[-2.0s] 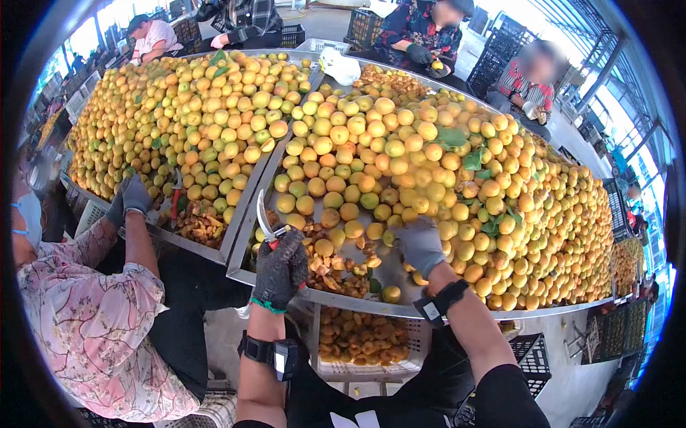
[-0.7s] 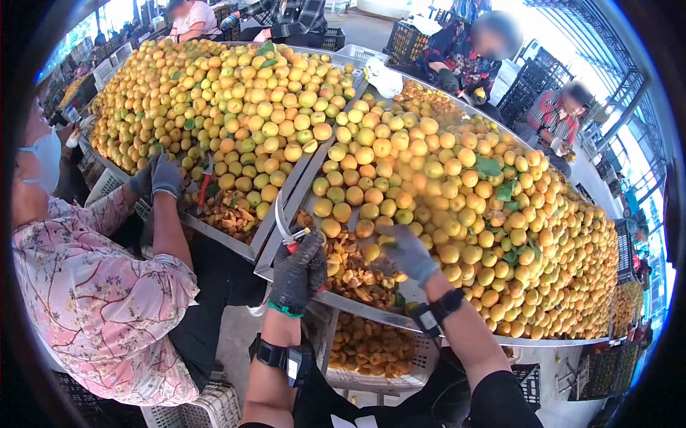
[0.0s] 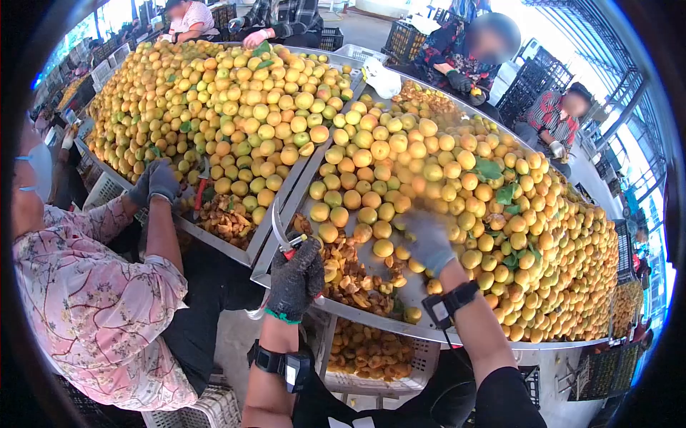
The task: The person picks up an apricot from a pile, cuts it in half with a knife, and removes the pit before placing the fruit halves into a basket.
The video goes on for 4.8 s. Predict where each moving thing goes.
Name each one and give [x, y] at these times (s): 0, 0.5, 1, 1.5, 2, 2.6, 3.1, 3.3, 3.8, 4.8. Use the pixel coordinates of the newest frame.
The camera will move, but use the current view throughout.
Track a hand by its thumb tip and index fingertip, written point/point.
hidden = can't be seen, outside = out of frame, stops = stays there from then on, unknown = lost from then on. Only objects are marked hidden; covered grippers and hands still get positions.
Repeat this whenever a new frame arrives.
curved knife with red handle: [285, 246] [284, 245] [291, 246] [294, 241] [296, 243] [241, 247] [246, 247] stops
left hand: [314, 243]/[310, 250] [312, 242]/[309, 245] [318, 243]/[316, 250] [322, 236]/[321, 241] [322, 241]/[321, 245] [263, 241]/[266, 245] [270, 242]/[272, 243] [265, 241]/[269, 242] [265, 240]/[272, 244] [271, 239]/[275, 246]
right hand: [404, 244]/[397, 217] [423, 214]/[430, 193] [435, 295]/[430, 272] [403, 228]/[409, 214] [411, 227]/[413, 213] [367, 245]/[362, 224] [318, 251]/[316, 232] [312, 254]/[316, 233] [316, 241]/[306, 223] [333, 240]/[331, 233]

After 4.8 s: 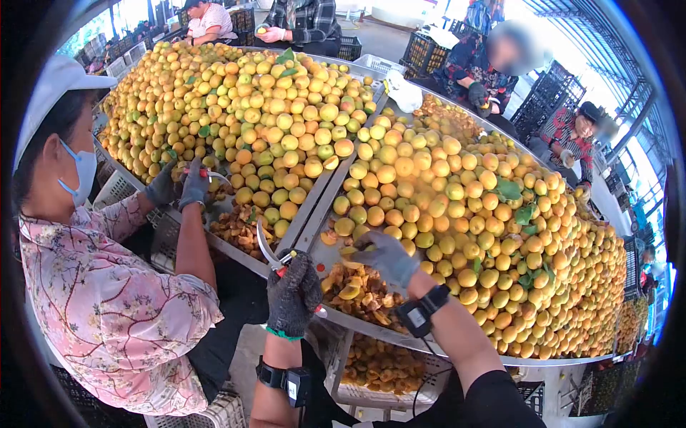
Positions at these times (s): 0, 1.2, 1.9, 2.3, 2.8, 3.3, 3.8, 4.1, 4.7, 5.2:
curved knife with red handle: [275, 264] [322, 264] [360, 270] [334, 259] [298, 255] [302, 257] [302, 254] [311, 257] [305, 254] [300, 257]
greenish apricot: [349, 253] [470, 387] outside hidden hidden hidden hidden hidden hidden hidden
yellow-green apricot: hidden hidden hidden hidden hidden [373, 231] [418, 268] [445, 288] hidden hidden
left hand: [301, 258]/[305, 266] [342, 261]/[341, 265] [372, 263]/[379, 272] [352, 256]/[353, 259] [320, 250]/[325, 253] [326, 252]/[329, 256] [328, 251]/[326, 261] [335, 253]/[334, 260] [328, 251]/[328, 255] [323, 253]/[325, 256]
right hand: [358, 258]/[356, 251] [477, 374]/[464, 375] outside [491, 299]/[486, 286] [371, 226]/[353, 202] [370, 242]/[372, 222] [431, 268]/[413, 263] [444, 296]/[447, 279] [371, 264]/[370, 243] [353, 238]/[349, 212]

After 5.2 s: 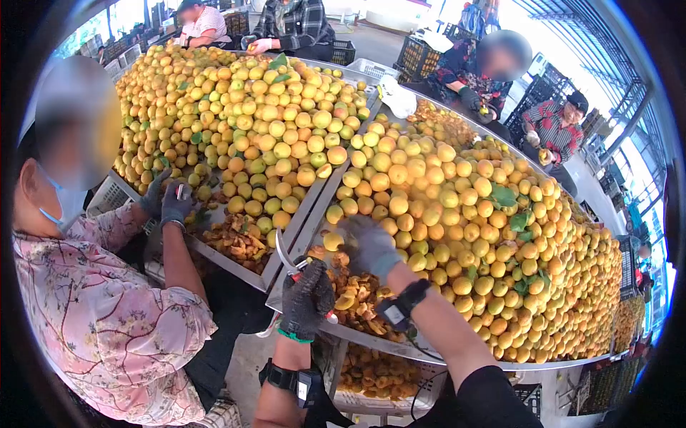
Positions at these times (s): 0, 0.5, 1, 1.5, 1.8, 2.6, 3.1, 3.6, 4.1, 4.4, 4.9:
curved knife with red handle: [293, 270] [289, 271] [288, 271] [297, 271] [295, 272] [287, 273] [283, 270] [289, 271] [325, 277] [342, 274] [368, 277]
yellow-green apricot: hidden hidden hidden [414, 315] [401, 316] hidden hidden [383, 292] [425, 305] stops
left hand: [316, 266]/[318, 268] [314, 266]/[317, 270] [312, 266]/[315, 268] [322, 266]/[325, 270] [320, 266]/[322, 269] [309, 267]/[313, 270] [304, 264]/[311, 266] [310, 264]/[316, 268] [349, 273]/[349, 277] [367, 274]/[366, 275] [390, 278]/[389, 279]
right hand: [347, 248]/[342, 222] [402, 197]/[415, 176] [341, 224]/[339, 205] [411, 324]/[412, 306] [409, 324]/[403, 311] [391, 306]/[393, 284] [348, 275]/[342, 258] [381, 289]/[376, 279] [447, 342]/[451, 329] [432, 317]/[435, 299] [466, 299]/[475, 283]

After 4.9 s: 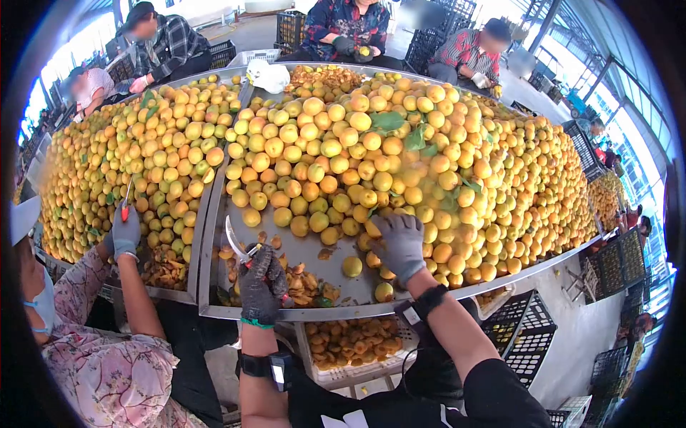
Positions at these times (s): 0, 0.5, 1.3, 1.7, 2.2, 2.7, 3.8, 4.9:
curved knife with red handle: [244, 258] [278, 274] [395, 384] [416, 388] [418, 382] [420, 391] [401, 383] [417, 394]
yellow-orange apricot: hidden [435, 288] [458, 371] [450, 375] [441, 379] [441, 383] [436, 378] [437, 389]
left hand: [265, 251]/[266, 251] [301, 270]/[301, 276] [414, 392]/[403, 388] [439, 400]/[423, 383] [431, 392]/[415, 383] [428, 400]/[417, 387] [413, 389]/[400, 382] [418, 408]/[411, 389]
right hand: [379, 239]/[380, 220] [459, 286]/[429, 269] [470, 361]/[444, 356] [435, 389]/[428, 382] [447, 376]/[434, 367] [436, 397]/[427, 376] [429, 379]/[429, 367] [430, 401]/[428, 380]

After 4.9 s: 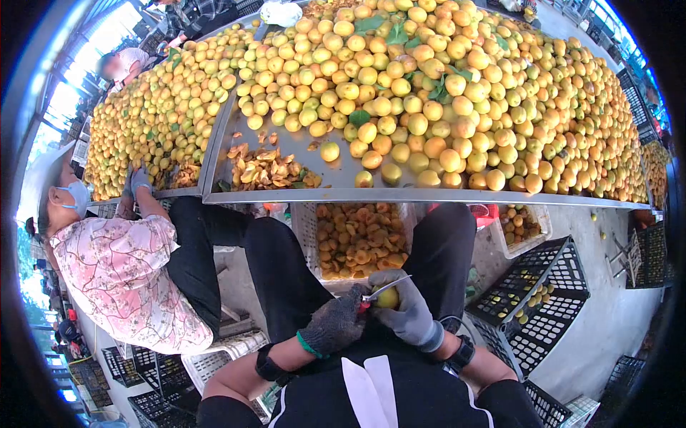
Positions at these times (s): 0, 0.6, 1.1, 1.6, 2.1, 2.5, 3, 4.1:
curved knife with red handle: [368, 299] [329, 270] [340, 298] [345, 300] [352, 290] [361, 283] [359, 277] [354, 285]
yellow-orange apricot: [387, 297] [403, 271] [381, 284] [367, 285] [364, 276] [374, 269] stops
left hand: [366, 318]/[361, 290] [351, 288]/[335, 257] [352, 306]/[344, 282] [348, 307]/[345, 281] [360, 300]/[355, 282] [368, 296]/[361, 272] [352, 286]/[350, 258] [348, 296]/[347, 277]
right hand: [376, 310]/[376, 279] [414, 271]/[399, 253] [368, 304]/[370, 264] [351, 304]/[358, 269] [355, 287]/[353, 256] [378, 277]/[363, 251] [367, 270]/[363, 251] [378, 264]/[356, 256]

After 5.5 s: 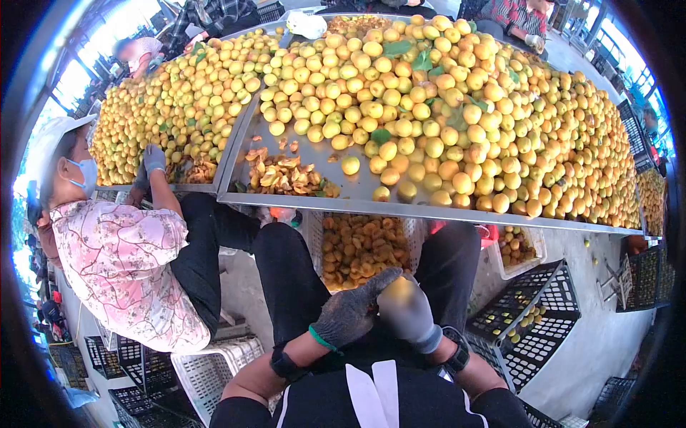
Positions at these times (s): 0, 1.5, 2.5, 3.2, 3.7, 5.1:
curved knife with red handle: [374, 305] [381, 283] [356, 289] [359, 294] [360, 305] hidden
yellow-orange apricot: [398, 290] [382, 289] [406, 279] [405, 273] [397, 292] [382, 286]
left hand: [375, 306]/[390, 268] [381, 305]/[385, 273] [378, 300]/[373, 278] [378, 305]/[374, 290] [377, 312]/[380, 289] [372, 294]/[374, 268]
right hand: [380, 298]/[384, 281] [371, 307]/[390, 280] [421, 265]/[391, 260] [415, 288]/[403, 256] [382, 314]/[384, 277] [368, 292]/[371, 272]

